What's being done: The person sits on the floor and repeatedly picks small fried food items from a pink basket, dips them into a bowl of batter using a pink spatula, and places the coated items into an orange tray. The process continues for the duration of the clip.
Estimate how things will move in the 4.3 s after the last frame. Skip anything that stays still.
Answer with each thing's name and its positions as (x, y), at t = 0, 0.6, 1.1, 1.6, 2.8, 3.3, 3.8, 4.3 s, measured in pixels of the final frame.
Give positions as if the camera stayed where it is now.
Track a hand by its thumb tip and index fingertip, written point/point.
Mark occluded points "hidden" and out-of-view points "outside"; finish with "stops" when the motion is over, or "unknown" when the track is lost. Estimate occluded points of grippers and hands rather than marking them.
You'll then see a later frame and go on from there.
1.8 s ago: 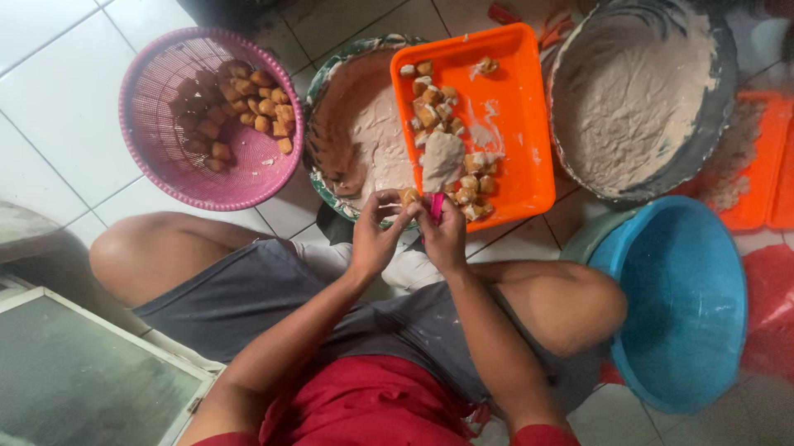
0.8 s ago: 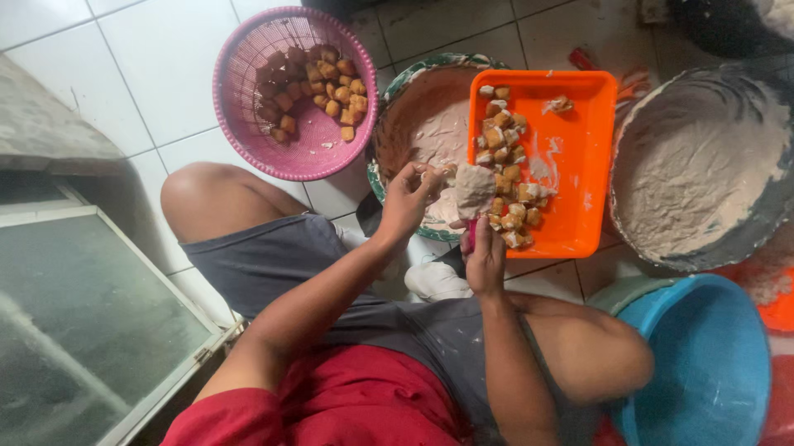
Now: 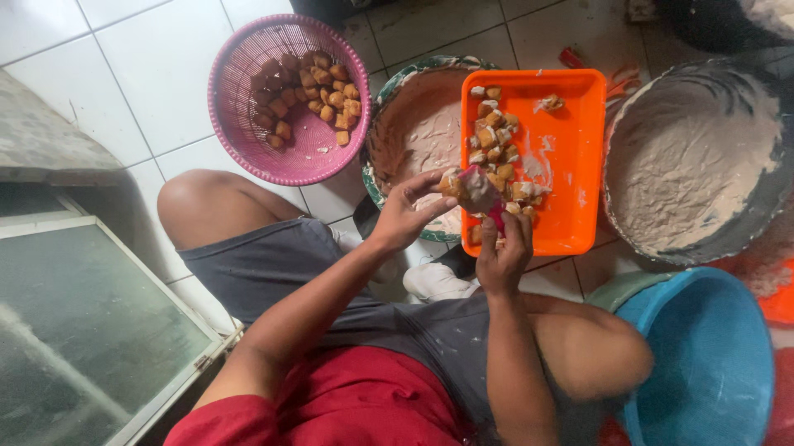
pink spatula: (488, 204) (447, 206) (455, 214) hidden (440, 226) (483, 194) (504, 201) (482, 205)
fried tofu cube: (453, 186) (452, 163) (438, 102) hidden hidden hidden hidden hidden
fried tofu cube: hidden hidden hidden hidden hidden (445, 206) (471, 217) (469, 173)
left hand: (455, 205)/(455, 176) (455, 181)/(453, 156) (437, 135)/(433, 101) (312, 138)/(288, 113) (305, 107)/(300, 94) (435, 211)/(446, 199) (448, 218)/(457, 219) (467, 192)/(465, 174)
right hand: (488, 217)/(495, 215) (466, 225)/(450, 228) (464, 236)/(437, 240) (435, 221)/(434, 219) (443, 244)/(438, 241) (446, 217)/(453, 212) (474, 222)/(474, 218) (485, 223)/(464, 222)

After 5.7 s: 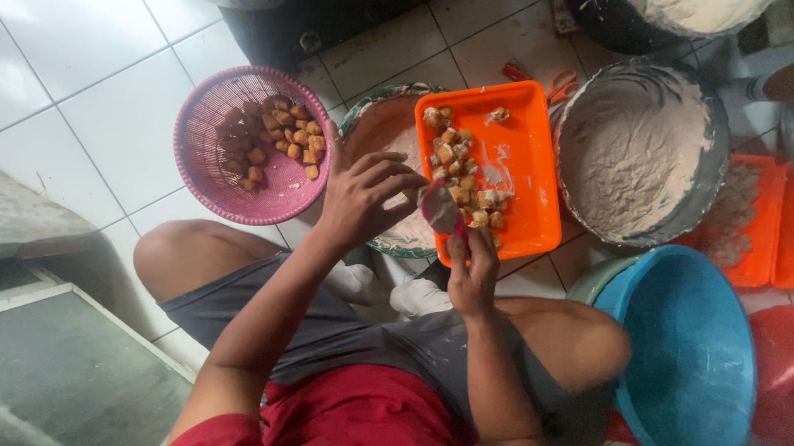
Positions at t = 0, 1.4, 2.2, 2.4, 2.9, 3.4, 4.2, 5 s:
pink spatula: (450, 219) (386, 215) (368, 241) (382, 229) (454, 210) (471, 209) (458, 204) (475, 225)
fried tofu cube: (311, 171) (311, 171) (299, 186) (323, 196) (413, 235) (423, 233) (442, 197) (436, 172)
left hand: (417, 194)/(418, 182) (261, 149)/(256, 143) (297, 183)/(293, 185) (287, 174)/(280, 169) (425, 233)/(418, 229) (426, 229)/(431, 227) (440, 219)/(443, 173) (418, 173)/(431, 158)
right hand: (454, 236)/(450, 235) (395, 240)/(391, 229) (375, 259)/(370, 254) (386, 250)/(387, 248) (424, 226)/(430, 229) (444, 227)/(445, 224) (465, 223)/(457, 215) (482, 240)/(483, 233)

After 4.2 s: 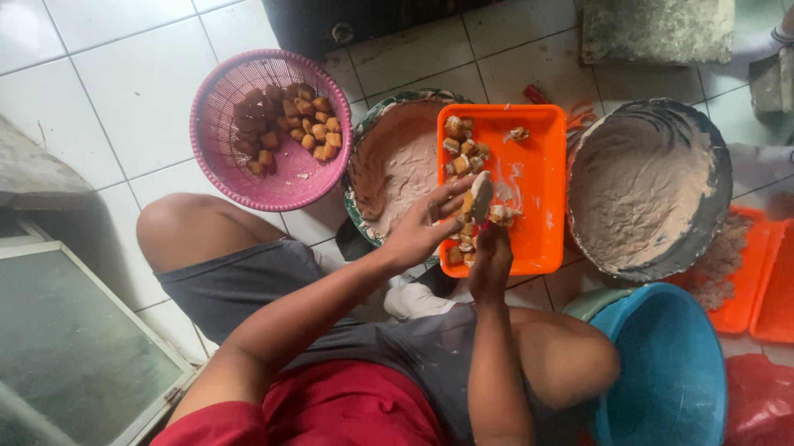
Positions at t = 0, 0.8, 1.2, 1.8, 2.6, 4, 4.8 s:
pink spatula: (480, 212) (498, 232) (486, 213) (548, 258) (437, 231) (417, 216) (497, 226)
fried tofu cube: (468, 202) (469, 177) (455, 193) (458, 192) hidden hidden hidden
fried tofu cube: hidden hidden hidden hidden hidden (361, 207) (438, 199)
left hand: (466, 221)/(473, 178) (452, 174)/(468, 161) (462, 200)/(471, 182) (460, 198)/(458, 178) (353, 120)/(346, 118) (369, 207)/(366, 203) (447, 196)/(450, 195)
right hand: (485, 231)/(477, 223) (503, 248)/(504, 241) (498, 242)/(483, 238) (550, 271)/(523, 263) (438, 252)/(432, 248) (399, 244)/(404, 245) (497, 242)/(473, 246)

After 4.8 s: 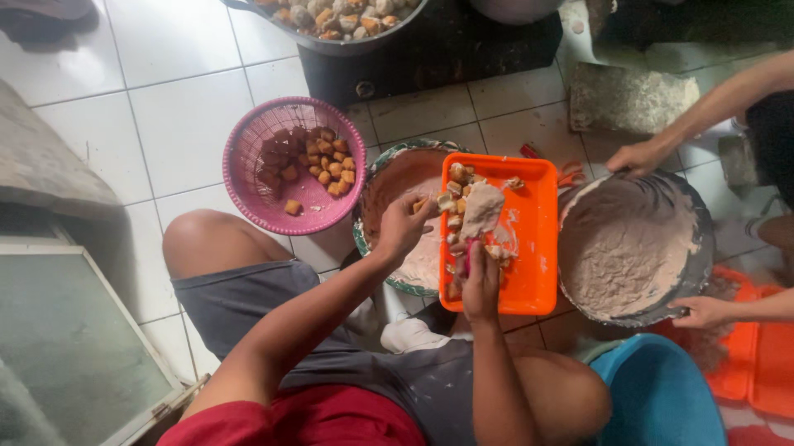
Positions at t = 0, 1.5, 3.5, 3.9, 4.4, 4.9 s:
pink spatula: (474, 232) (475, 230) (429, 213) (375, 220) (367, 231) (434, 210)
fried tofu cube: (424, 206) (463, 221) hidden hidden hidden hidden
left hand: (432, 203)/(435, 204) (466, 239)/(476, 193) (240, 89)/(231, 96) (262, 174)/(266, 168) (270, 158)/(271, 157) (383, 189)/(396, 166)
right hand: (473, 245)/(452, 249) (475, 260)/(468, 252) (427, 232)/(423, 224) (381, 236)/(381, 233) (373, 232)/(371, 226) (432, 226)/(431, 224)

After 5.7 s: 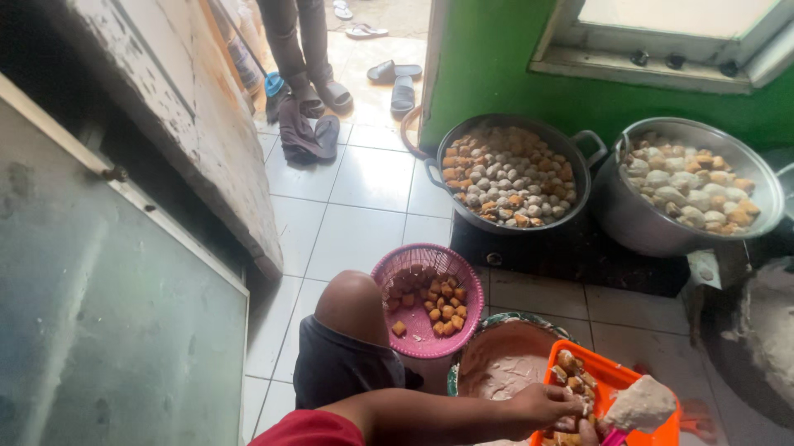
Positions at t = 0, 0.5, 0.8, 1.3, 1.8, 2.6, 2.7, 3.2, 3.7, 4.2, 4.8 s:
pink spatula: (627, 421) (637, 436) (619, 445) (618, 431) outside (581, 419) (548, 423) outside outside (550, 404) (468, 410)
fried tofu cube: (578, 406) (593, 433) (579, 387) (612, 405) (600, 393) (590, 381) (587, 381) (555, 436) hidden hidden hidden
fried tofu cube: (398, 328) (398, 328) (398, 328) (398, 328) (398, 328) (398, 328) (398, 328) (398, 328) (398, 328) (414, 343) (439, 365)
left hand: (586, 403)/(587, 411) (584, 425)/(588, 424) (591, 391)/(586, 393) (599, 417)/(614, 368) (593, 404)/(599, 389) (584, 385)/(595, 368) (578, 387)/(593, 372) (552, 442)/(558, 422) (487, 330)/(488, 321) (393, 320)/(391, 316) (442, 347)/(441, 352)
right hand: (591, 368)/(587, 368) (610, 444)/(600, 436) outside outside/(610, 441) outside outside/(561, 436) outside/(537, 440) outside outside (547, 418)/(528, 416) (476, 428)/(472, 420)

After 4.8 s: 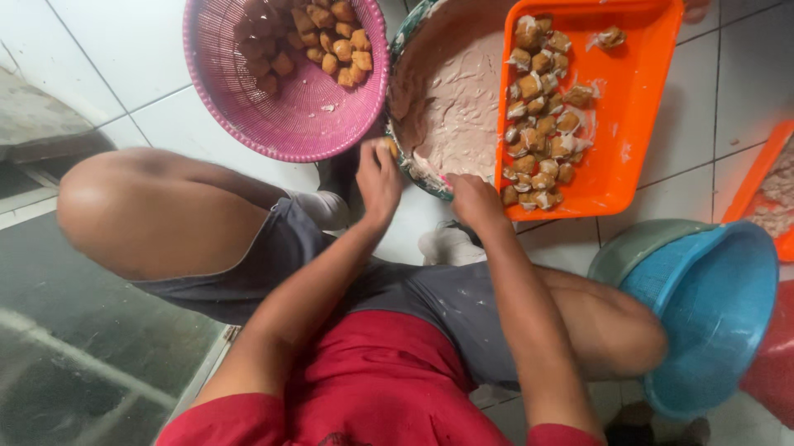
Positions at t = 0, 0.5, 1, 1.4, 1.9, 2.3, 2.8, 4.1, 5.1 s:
pink spatula: (442, 178) (431, 170) (559, 184) (566, 203) (599, 197) (594, 215) (556, 212) (526, 173) (439, 141)
fried tofu cube: (388, 147) (382, 174) (502, 222) (523, 172) (589, 203) (577, 196) (558, 201) hidden hidden
left hand: (377, 143)/(380, 144) (385, 169)/(385, 161) (511, 210)/(510, 213) (524, 158)/(522, 159) (563, 213)/(574, 169) (568, 199)/(572, 170) (535, 191)/(553, 167) (311, 59)/(306, 52) (322, 11)/(317, 12)
right hand: (457, 193)/(450, 184) (436, 184)/(428, 181) (521, 218)/(525, 208) (571, 222)/(540, 222) (599, 224)/(600, 214) (598, 235)/(615, 227) (564, 239)/(559, 228) (522, 195)/(509, 192) (442, 166)/(433, 163)

